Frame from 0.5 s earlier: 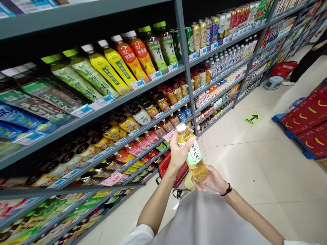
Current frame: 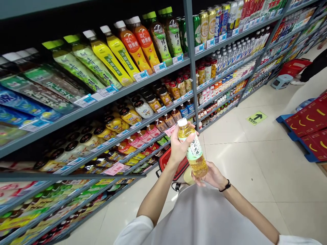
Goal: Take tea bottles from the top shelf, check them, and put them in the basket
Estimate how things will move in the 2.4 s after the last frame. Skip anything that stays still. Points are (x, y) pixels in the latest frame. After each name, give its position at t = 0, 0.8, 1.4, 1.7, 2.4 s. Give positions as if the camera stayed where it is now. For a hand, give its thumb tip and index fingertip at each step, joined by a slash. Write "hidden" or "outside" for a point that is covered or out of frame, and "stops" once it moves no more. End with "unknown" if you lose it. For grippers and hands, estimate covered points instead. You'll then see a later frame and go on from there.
tea bottle with pale green label and white cap: (193, 150) (185, 147) (185, 143) (182, 146) (179, 149)
left hand: (195, 134)/(190, 124) (175, 128)/(176, 125) (167, 127)/(171, 127) (164, 128)/(170, 129) (163, 130)/(168, 132)
right hand: (204, 160)/(193, 173) (197, 171)/(198, 159) (200, 160)/(209, 147) (199, 162)/(199, 153) (190, 169)/(191, 155)

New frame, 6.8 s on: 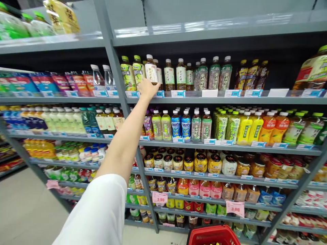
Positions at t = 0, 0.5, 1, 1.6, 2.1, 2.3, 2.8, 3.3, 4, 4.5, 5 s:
tea bottle with white label and white cap: (152, 73) (144, 73) (211, 189) outside outside outside outside outside outside outside outside
left hand: (159, 84)/(146, 82) (156, 77)/(142, 74) (220, 184)/(213, 175) outside outside outside outside outside outside outside outside

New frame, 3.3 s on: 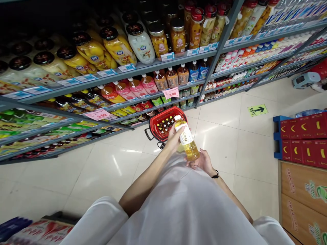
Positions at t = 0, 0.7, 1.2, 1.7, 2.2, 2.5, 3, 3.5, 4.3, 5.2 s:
tea bottle with white label and white cap: (186, 139) (182, 136) (186, 120) (195, 116) (191, 91) (187, 96) (177, 86) (169, 66) (169, 39) (183, 61)
left hand: (185, 127)/(183, 121) (168, 117)/(173, 115) (183, 130)/(176, 89) (219, 131)/(160, 38) (232, 108)/(208, 48) (225, 106)/(215, 60) unknown
right hand: (198, 148)/(187, 154) (192, 152)/(200, 143) (202, 147)/(200, 131) (214, 147)/(185, 150) (195, 140)/(218, 126) (199, 133)/(228, 135) (226, 145)/(199, 106) (195, 118)/(219, 78) (225, 77)/(239, 26) (233, 5)/(227, 49)

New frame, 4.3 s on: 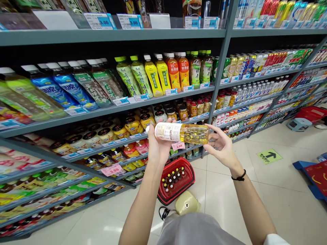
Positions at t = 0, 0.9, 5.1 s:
tea bottle with white label and white cap: (179, 133) (185, 135) hidden
left hand: (151, 123)/(163, 119) (165, 138)/(173, 134) unknown
right hand: (202, 146)/(205, 126) (202, 119)/(206, 128) unknown

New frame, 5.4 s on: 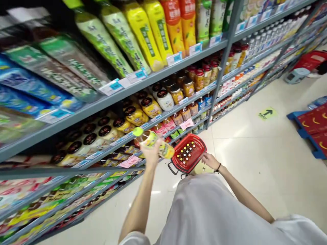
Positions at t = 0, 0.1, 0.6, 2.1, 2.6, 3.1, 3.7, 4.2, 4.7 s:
yellow-green iced tea bottle with lime cap: (154, 143) (185, 150) (219, 146) (246, 156) (249, 156) (250, 158) (242, 154) (248, 158) (251, 156)
left hand: (160, 139)/(152, 135) (185, 140)/(182, 141) (222, 146)/(209, 132) (257, 151)/(229, 130) (263, 151)/(235, 131) (263, 152)/(232, 132) (246, 146)/(231, 129) (240, 154)/(232, 133) (253, 156)/(235, 130)
right hand: (199, 157)/(201, 160) (202, 157)/(200, 156) (237, 161)/(226, 153) (263, 172)/(247, 185) (263, 171)/(246, 183) (264, 172)/(249, 188) (264, 174)/(247, 161) (251, 172)/(275, 166) (256, 174)/(276, 159)

